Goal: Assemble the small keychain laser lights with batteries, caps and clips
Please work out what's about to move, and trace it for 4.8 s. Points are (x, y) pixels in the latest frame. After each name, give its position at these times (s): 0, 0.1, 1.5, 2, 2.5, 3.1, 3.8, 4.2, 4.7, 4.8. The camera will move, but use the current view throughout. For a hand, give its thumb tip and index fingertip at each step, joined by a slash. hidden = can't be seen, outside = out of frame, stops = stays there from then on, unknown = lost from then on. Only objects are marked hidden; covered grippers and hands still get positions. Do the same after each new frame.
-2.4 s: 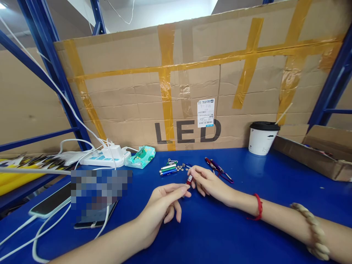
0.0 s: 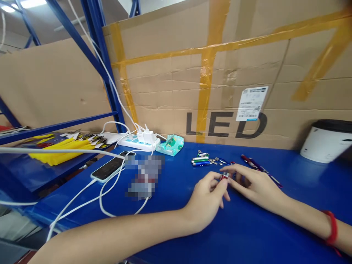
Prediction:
red keychain laser light: (223, 178) (226, 181) (230, 184) (232, 186) (232, 186) (215, 184) (217, 179) (217, 180) (212, 178) (212, 178)
red carabiner clip: hidden hidden (238, 174) (238, 174) (228, 176) (232, 172) (238, 184) (239, 194) (235, 183) (235, 186)
left hand: (229, 179)/(231, 184) (233, 181)/(233, 185) (240, 181)/(240, 192) (241, 185)/(242, 196) (242, 181)/(241, 195) (223, 164)/(220, 184) (239, 177)/(220, 183) (237, 178)/(220, 183) (230, 174)/(222, 182) (231, 175)/(221, 182)
right hand: (226, 179)/(222, 173) (229, 176)/(225, 167) (233, 176)/(227, 164) (233, 173)/(227, 171) (233, 173)/(228, 177) (234, 168)/(229, 173) (234, 176)/(226, 181) (232, 190)/(227, 192) (236, 189)/(231, 184) (236, 191)/(233, 186)

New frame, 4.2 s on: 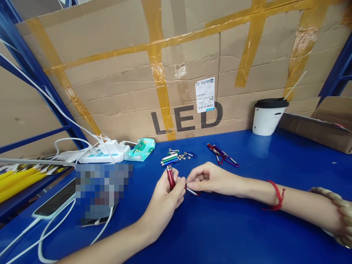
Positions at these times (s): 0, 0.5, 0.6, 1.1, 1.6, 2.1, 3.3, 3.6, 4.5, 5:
red keychain laser light: (172, 180) (170, 179) (170, 179) (174, 181) (169, 178) (173, 180) (183, 184) (179, 180) (199, 144) (225, 143)
red carabiner clip: (191, 189) (188, 179) (188, 182) (192, 189) (187, 187) (190, 190) (189, 173) (190, 170) (216, 151) (237, 150)
left hand: (189, 173)/(175, 182) (186, 169)/(180, 180) (187, 171)/(179, 180) (189, 176)/(181, 181) (183, 173)/(173, 178) (185, 176)/(176, 187) (189, 180)/(187, 194) (185, 174)/(187, 187) (177, 175)/(178, 161) (174, 177)/(176, 164)
right hand: (186, 186)/(186, 188) (189, 185)/(188, 179) (190, 187)/(189, 182) (193, 194)/(191, 189) (187, 197)/(179, 183) (192, 194)/(189, 196) (196, 177)/(184, 172) (193, 176)/(183, 169) (209, 141)/(203, 143) (230, 143)/(230, 147)

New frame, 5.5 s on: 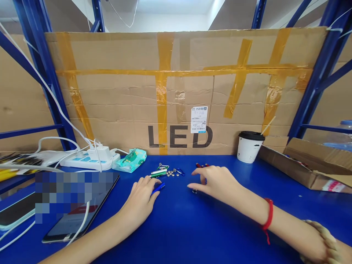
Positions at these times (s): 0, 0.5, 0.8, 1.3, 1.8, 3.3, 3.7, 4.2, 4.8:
blue keychain laser light: (158, 188) (169, 192) (169, 195) (169, 190) (168, 189) (164, 195) (163, 194) (163, 195) (164, 197)
silver button battery: hidden hidden hidden hidden (175, 184) (170, 187) (170, 189) (170, 190) (169, 194)
left hand: (157, 189)/(161, 186) (168, 194)/(174, 193) (169, 200)/(174, 195) (166, 192)/(172, 188) (172, 190)/(171, 190) (169, 193)/(170, 204) (169, 192)/(172, 203) (169, 193)/(172, 203) (168, 196)/(168, 207)
right hand: (191, 183)/(194, 176) (186, 179)/(182, 179) (181, 182)/(176, 177) (180, 181)/(175, 177) (177, 182)/(175, 182) (174, 190)/(169, 188) (174, 192)/(169, 191) (174, 194)/(168, 193) (172, 199)/(167, 197)

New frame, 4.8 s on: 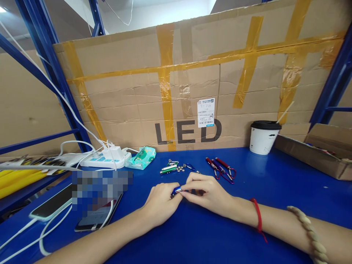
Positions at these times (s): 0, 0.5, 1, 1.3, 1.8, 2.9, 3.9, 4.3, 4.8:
blue keychain laser light: (175, 191) (174, 189) (173, 190) (174, 186) (175, 180) (181, 192) (182, 194) stops
left hand: (180, 191)/(180, 200) (183, 187)/(179, 198) (178, 188)/(173, 195) (165, 185)/(177, 182) (177, 182)/(182, 180) (189, 191)/(181, 201) (188, 192)/(178, 205) stops
right hand: (183, 193)/(178, 192) (185, 192)/(180, 186) (187, 195)/(178, 194) (188, 188)/(184, 183) (189, 189)/(186, 183) (185, 189)/(185, 191) (185, 192)/(187, 194) stops

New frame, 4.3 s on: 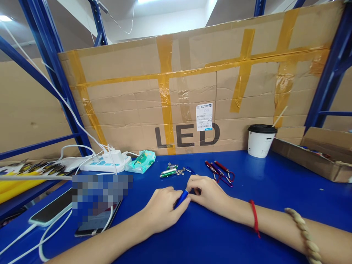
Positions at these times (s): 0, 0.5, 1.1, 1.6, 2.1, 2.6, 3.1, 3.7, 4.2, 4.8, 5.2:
blue keychain laser light: (181, 198) (182, 199) (181, 199) (182, 199) (182, 199) (182, 199) (182, 199) (182, 199) (173, 178) (172, 182) (176, 188)
left hand: (188, 196)/(178, 209) (188, 196)/(179, 209) (189, 197)/(179, 209) (189, 197)/(179, 208) (189, 197)/(179, 209) (189, 198)/(179, 209) (189, 198)/(180, 209) (189, 198)/(180, 210) (178, 177)/(179, 184) (181, 177)/(176, 187) (185, 187)/(185, 193)
right hand: (186, 195)/(186, 197) (186, 195)/(186, 197) (187, 195)/(187, 197) (187, 195)/(187, 197) (187, 195)/(187, 197) (188, 194)/(186, 197) (188, 195)/(187, 197) (186, 194)/(187, 197) (181, 195)/(187, 195) (184, 184)/(184, 186) (186, 187)/(182, 186)

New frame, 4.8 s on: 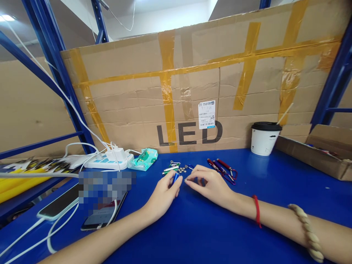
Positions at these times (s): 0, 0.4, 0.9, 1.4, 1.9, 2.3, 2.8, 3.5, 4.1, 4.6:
blue keychain laser light: (175, 179) (179, 185) (180, 184) (181, 182) (182, 184) (181, 179) (182, 181) (174, 180) (175, 176) (178, 179)
left hand: (183, 174)/(178, 184) (187, 184)/(188, 190) (187, 183)/(187, 188) (184, 182)/(183, 192) (185, 183)/(183, 194) (184, 179)/(187, 182) (182, 180)/(190, 183) (169, 180)/(183, 172) (180, 177)/(185, 175) (185, 181)/(183, 187)
right hand: (187, 181)/(186, 183) (188, 184)/(184, 183) (190, 180)/(185, 179) (189, 183)/(183, 181) (189, 187)/(185, 187) (190, 186)/(188, 182) (191, 191)/(186, 186) (185, 190)/(183, 185) (185, 196)/(181, 194) (185, 194)/(186, 192)

